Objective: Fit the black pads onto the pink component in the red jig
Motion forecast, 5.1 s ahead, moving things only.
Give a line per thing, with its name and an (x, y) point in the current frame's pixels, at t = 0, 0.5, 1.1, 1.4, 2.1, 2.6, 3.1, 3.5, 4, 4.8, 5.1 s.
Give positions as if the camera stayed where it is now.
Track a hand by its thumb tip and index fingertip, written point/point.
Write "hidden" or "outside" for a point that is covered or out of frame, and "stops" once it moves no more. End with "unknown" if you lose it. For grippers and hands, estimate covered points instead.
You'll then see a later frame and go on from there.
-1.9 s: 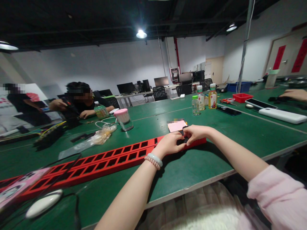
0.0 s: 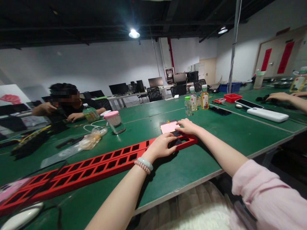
small black pad: hidden hidden hidden hidden (176, 124) (178, 123) (181, 129) (182, 135) stops
left hand: (178, 147)/(180, 139) (179, 148)/(184, 143) stops
right hand: (175, 129)/(176, 126) (179, 129)/(174, 128) (179, 130)/(172, 131) (179, 130)/(173, 129) (177, 128)/(175, 125) (177, 127)/(176, 121) (181, 135)/(178, 128) (183, 142)/(181, 135) (183, 143)/(182, 137) stops

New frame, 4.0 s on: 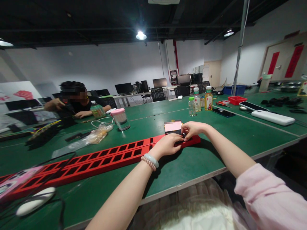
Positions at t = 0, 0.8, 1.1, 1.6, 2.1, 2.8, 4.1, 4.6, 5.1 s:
left hand: (182, 146)/(187, 142) (182, 145)/(187, 142) (183, 145)/(187, 142) (183, 145)/(187, 142) (183, 146)/(187, 143) (181, 146)/(188, 141) (166, 134)/(168, 135) stops
right hand: (186, 141)/(184, 135) (185, 142)/(184, 136) (185, 142)/(183, 137) (185, 143)/(184, 137) (185, 143)/(184, 138) (185, 144)/(184, 138) (167, 142)/(171, 138) (171, 139)/(175, 135) (167, 129)/(173, 126)

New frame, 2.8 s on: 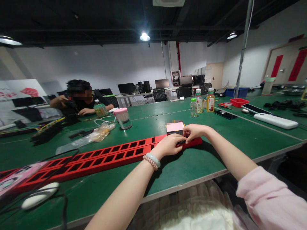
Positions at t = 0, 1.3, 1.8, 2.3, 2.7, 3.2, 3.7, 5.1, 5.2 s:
left hand: (183, 146)/(189, 142) (168, 133)/(170, 135) (167, 133)/(170, 135) (166, 131)/(169, 135) (166, 132)/(169, 133) (166, 132)/(169, 133) (166, 132)/(169, 134) stops
right hand: (187, 144)/(186, 138) (169, 141)/(172, 137) (173, 139)/(176, 135) (169, 129)/(175, 126) (168, 128)/(173, 124) (169, 146)/(180, 136) (173, 142)/(178, 138) (173, 128)/(169, 123) (173, 127)/(169, 125)

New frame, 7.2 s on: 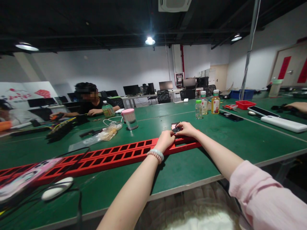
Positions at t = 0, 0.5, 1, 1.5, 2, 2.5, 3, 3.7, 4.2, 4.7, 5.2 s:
right hand: (176, 134)/(176, 128) (176, 136)/(175, 132) (176, 138)/(174, 133) (176, 138)/(174, 134) (176, 138)/(174, 134) (176, 138)/(174, 134) (176, 139)/(174, 135) (176, 138)/(174, 135) (174, 132)/(175, 135) stops

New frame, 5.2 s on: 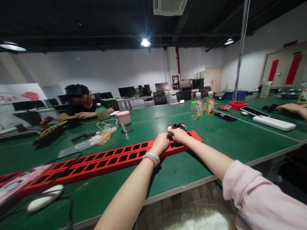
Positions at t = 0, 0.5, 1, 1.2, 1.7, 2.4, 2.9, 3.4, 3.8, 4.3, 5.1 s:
right hand: (173, 135)/(171, 135) (181, 126)/(181, 126) (177, 132)/(179, 131) (178, 131)/(180, 131) (178, 129)/(179, 129) (177, 128)/(172, 122) (178, 132)/(174, 124) (176, 138)/(173, 130) (176, 138)/(173, 132) (174, 140)/(170, 133) (171, 139)/(169, 133)

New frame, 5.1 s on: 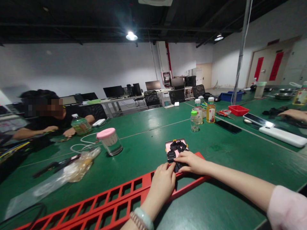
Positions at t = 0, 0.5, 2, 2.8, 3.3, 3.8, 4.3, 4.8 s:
left hand: (173, 172)/(176, 165) (176, 171)/(178, 164) (176, 168)/(178, 163) (173, 168)/(177, 162) (172, 169)/(176, 161) (172, 170)/(177, 163) (174, 171)/(177, 162) (175, 178)/(177, 175)
right hand: (179, 174)/(173, 162) (181, 172)/(175, 161) (181, 171)/(176, 159) (180, 171)/(175, 159) (179, 171)/(174, 160) (178, 172)/(173, 160) (184, 166)/(180, 156) (183, 167)/(180, 158)

